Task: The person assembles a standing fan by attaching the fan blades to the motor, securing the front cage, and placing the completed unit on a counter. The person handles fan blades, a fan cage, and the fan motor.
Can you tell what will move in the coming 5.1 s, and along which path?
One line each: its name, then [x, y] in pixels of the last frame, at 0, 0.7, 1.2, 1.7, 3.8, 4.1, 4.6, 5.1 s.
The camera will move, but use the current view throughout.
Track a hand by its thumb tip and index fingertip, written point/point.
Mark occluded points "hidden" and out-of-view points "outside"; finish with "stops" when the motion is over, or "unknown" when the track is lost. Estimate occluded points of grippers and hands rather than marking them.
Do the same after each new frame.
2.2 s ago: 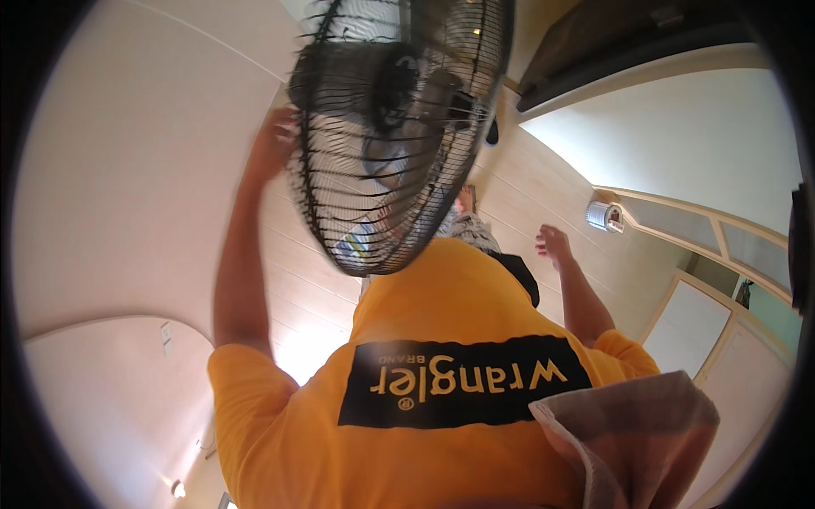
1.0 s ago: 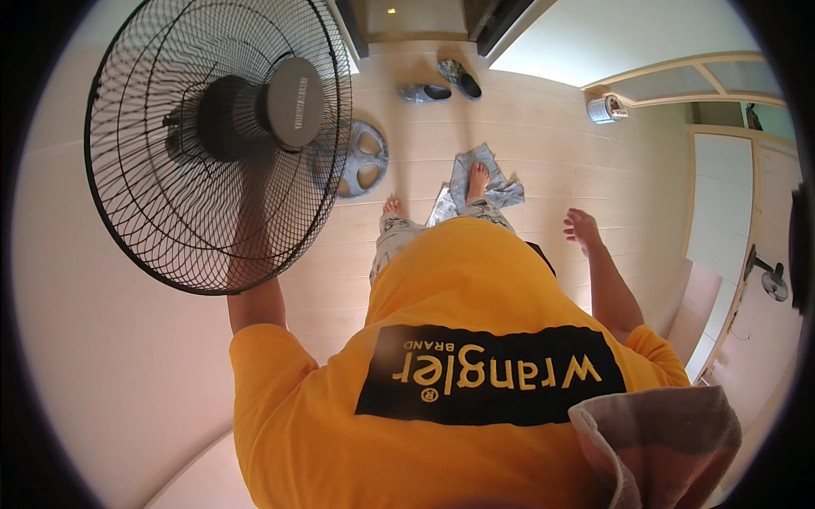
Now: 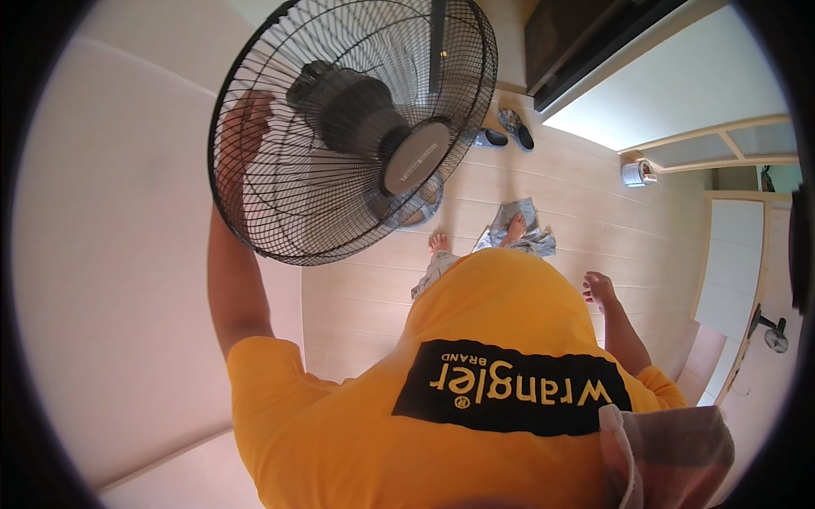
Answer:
black pedestal fan with round grey base: [360, 125] [381, 129] [370, 130] [413, 172] hidden hidden hidden [716, 332]
left hand: [292, 110]/[279, 99] [285, 102]/[282, 76] [271, 98]/[267, 73] [289, 96]/[285, 72] [565, 174]/[553, 176] [610, 187]/[598, 186] [661, 186]/[651, 182] [712, 248]/[707, 241]
right hand: [585, 274]/[584, 271] [569, 287]/[568, 286] [474, 213]/[478, 191] [390, 211]/[410, 199] [577, 234]/[572, 234] [592, 247]/[586, 248] [664, 293]/[654, 292] [656, 316]/[649, 316]

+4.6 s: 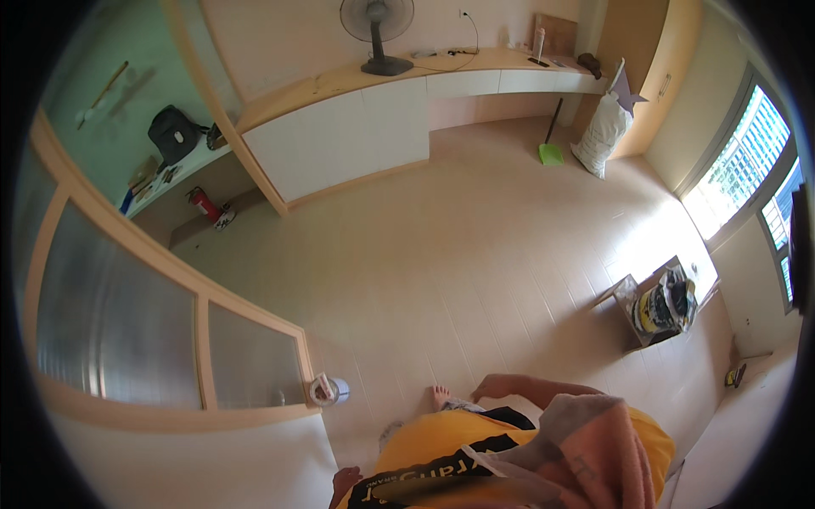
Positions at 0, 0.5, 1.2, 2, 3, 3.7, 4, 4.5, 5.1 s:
dark desk fan with wire cage: [377, 18] [377, 18] [377, 18] [377, 18] [377, 18] [377, 18] [377, 18] [356, 35] [343, 19]
left hand: [358, 463]/[362, 468] [358, 297]/[355, 305] [401, 263]/[393, 269] [340, 280]/[335, 285] [324, 88]/[323, 89] [309, 62]/[308, 63] [338, 76]/[336, 73] [356, 88]/[350, 81] [310, 27]/[310, 25]
right hand: [473, 399]/[477, 404] [490, 336]/[493, 338] [488, 288]/[486, 298] [453, 273]/[455, 285] [392, 86]/[391, 88] [372, 74]/[372, 76] [371, 79]/[373, 78] [372, 82]/[374, 82] [384, 24]/[384, 27]

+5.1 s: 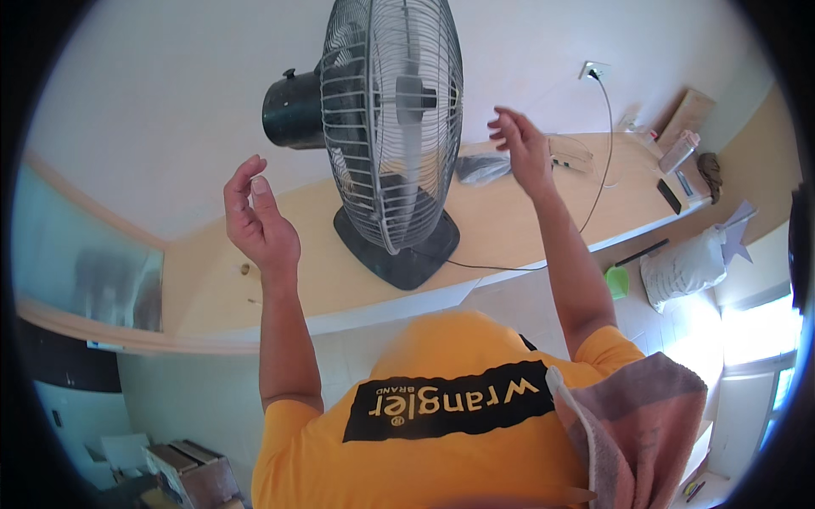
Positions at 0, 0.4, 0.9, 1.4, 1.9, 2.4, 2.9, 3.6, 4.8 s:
dark desk fan with wire cage: [379, 117] [368, 115] [340, 113] [318, 137] [318, 135] [309, 146] [328, 140] stops
left hand: [257, 178]/[257, 162] [353, 231]/[333, 243] [360, 221]/[347, 237] [204, 246]/[216, 255] [177, 245]/[197, 261] [162, 231]/[172, 254] [166, 231]/[185, 249] [163, 235]/[180, 248] [279, 251]/[324, 237]
right hand: [504, 117]/[496, 110] [476, 27]/[463, 29] [422, 32]/[395, 52] [443, 37]/[415, 63] [420, 18]/[412, 43] [410, 22]/[412, 50] [427, 12]/[441, 50] [436, 27]/[445, 54] [420, 146]/[396, 177]

